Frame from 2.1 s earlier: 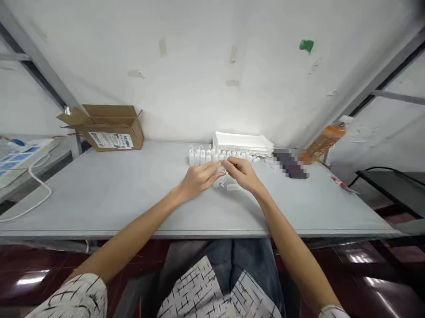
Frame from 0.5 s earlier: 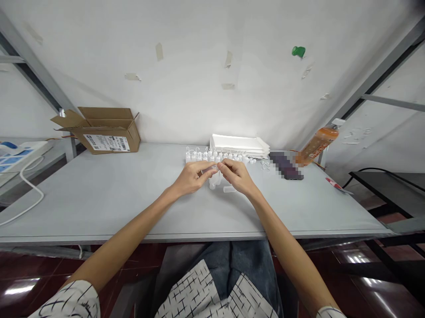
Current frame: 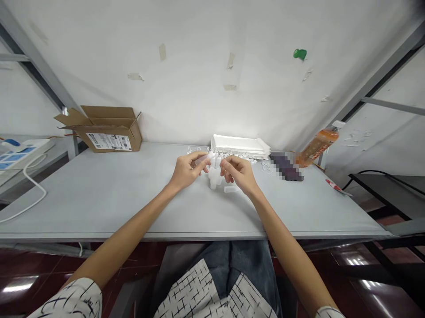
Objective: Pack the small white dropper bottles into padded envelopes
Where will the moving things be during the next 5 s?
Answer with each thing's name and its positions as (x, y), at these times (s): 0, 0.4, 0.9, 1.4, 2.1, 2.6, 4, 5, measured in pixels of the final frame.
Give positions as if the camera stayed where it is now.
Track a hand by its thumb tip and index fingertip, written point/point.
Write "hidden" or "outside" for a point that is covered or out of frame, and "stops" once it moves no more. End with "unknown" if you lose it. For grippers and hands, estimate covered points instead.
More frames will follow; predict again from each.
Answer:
small white dropper bottle: (205, 159) (204, 158) (202, 159) (201, 160) (205, 163) (205, 165) (207, 169) (209, 168)
left hand: (212, 160)/(212, 157) (211, 159)/(207, 154) (211, 162)/(203, 156) (210, 160)/(206, 160) (215, 164)/(214, 164) (215, 165)/(215, 167) (215, 169)/(217, 172) (214, 171)/(216, 168)
right hand: (221, 160)/(222, 168) (210, 174)/(212, 170) (212, 169)/(211, 169) (212, 167)/(210, 163) (216, 163)/(214, 165) (223, 161)/(223, 158) (218, 166)/(216, 168) (218, 167)/(217, 169)

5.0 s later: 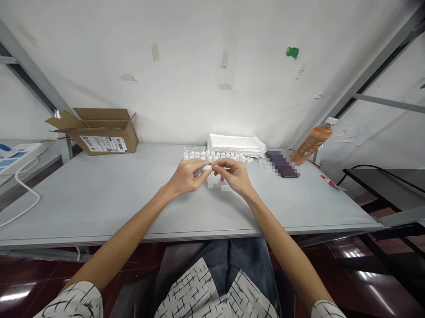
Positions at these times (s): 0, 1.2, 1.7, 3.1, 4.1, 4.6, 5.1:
small white dropper bottle: (205, 168) (171, 139) (180, 148) (204, 173) stops
left hand: (210, 170)/(212, 167) (177, 142)/(174, 141) (186, 152)/(184, 150) (218, 181)/(214, 171) (217, 179)/(212, 170) (216, 177)/(211, 169) (214, 175)/(208, 169)
right hand: (214, 167)/(213, 168) (252, 149)/(246, 152) (242, 161)/(241, 165) (237, 170)/(241, 173) (238, 169)/(239, 173) (239, 169)/(238, 172) (229, 194)/(228, 188)

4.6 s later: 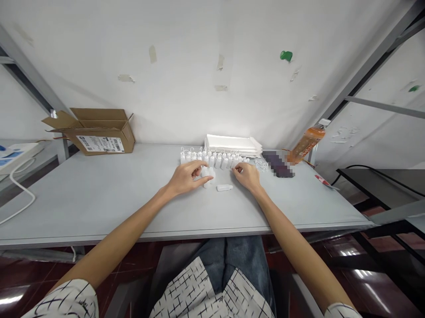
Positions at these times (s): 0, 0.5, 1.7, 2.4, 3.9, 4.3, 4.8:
small white dropper bottle: (199, 172) (197, 172) (189, 156) (191, 156) (193, 166) stops
small white dropper bottle: (224, 187) (223, 188) hidden hidden hidden (243, 164) (249, 176)
left hand: (211, 177)/(207, 169) (210, 175)/(205, 169) (195, 158)/(192, 153) (197, 158)/(194, 150) (202, 165)/(202, 165) stops
right hand: (235, 169)/(234, 172) (225, 193)/(224, 188) (274, 151)/(271, 154) (263, 169)/(261, 166) (262, 149)/(261, 153) (240, 158)/(243, 160) (254, 162)/(255, 163)

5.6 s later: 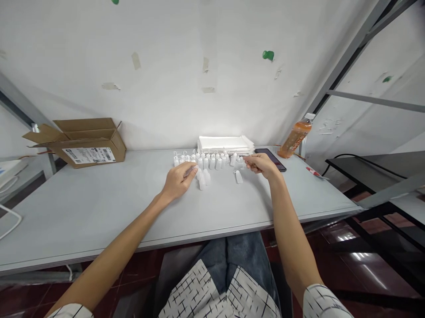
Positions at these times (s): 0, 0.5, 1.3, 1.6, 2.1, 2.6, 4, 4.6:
right hand: (243, 159)/(247, 163) (245, 159)/(248, 162) (247, 156)/(254, 160) (246, 154)/(258, 160) (249, 152)/(252, 155) (252, 155)/(251, 152) (255, 152)/(252, 153) (257, 150)/(254, 152)

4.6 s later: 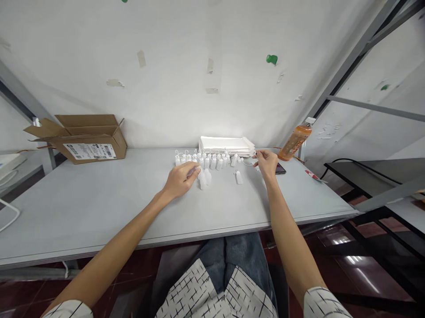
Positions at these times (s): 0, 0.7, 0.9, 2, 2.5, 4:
right hand: (258, 152)/(254, 154) (250, 151)/(249, 152) (243, 155)/(242, 156) (256, 158)/(254, 159) (240, 154)/(238, 158) (236, 160)/(240, 165)

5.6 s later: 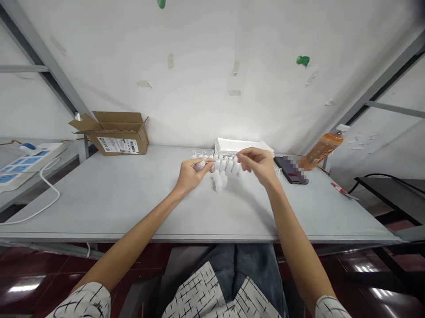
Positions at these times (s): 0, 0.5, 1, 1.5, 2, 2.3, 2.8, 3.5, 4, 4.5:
small white dropper bottle: (200, 165) (199, 164) (204, 165) (208, 166) (210, 166) (210, 167) (209, 169) (208, 167) (207, 167) (215, 166)
tiny white tethered cap: (235, 156) (212, 162) (226, 157) (223, 159) (222, 158) (221, 161) (217, 166) (214, 171) (212, 170) (225, 163)
left hand: (215, 163)/(215, 166) (215, 163)/(211, 171) (210, 167)/(208, 160) (214, 166)/(218, 162) (215, 168)/(220, 158) (216, 166)/(220, 160) (212, 162)/(216, 166) (205, 167)/(212, 164) (206, 161)/(211, 163) (217, 169)/(220, 163)
right hand: (239, 156)/(238, 158) (212, 165)/(213, 167) (226, 156)/(224, 157) (221, 162)/(219, 163) (223, 161)/(220, 161) (222, 164)/(220, 164) (220, 172)/(218, 170) (218, 178)/(217, 175) (216, 177)/(216, 173) (225, 166)/(227, 166)

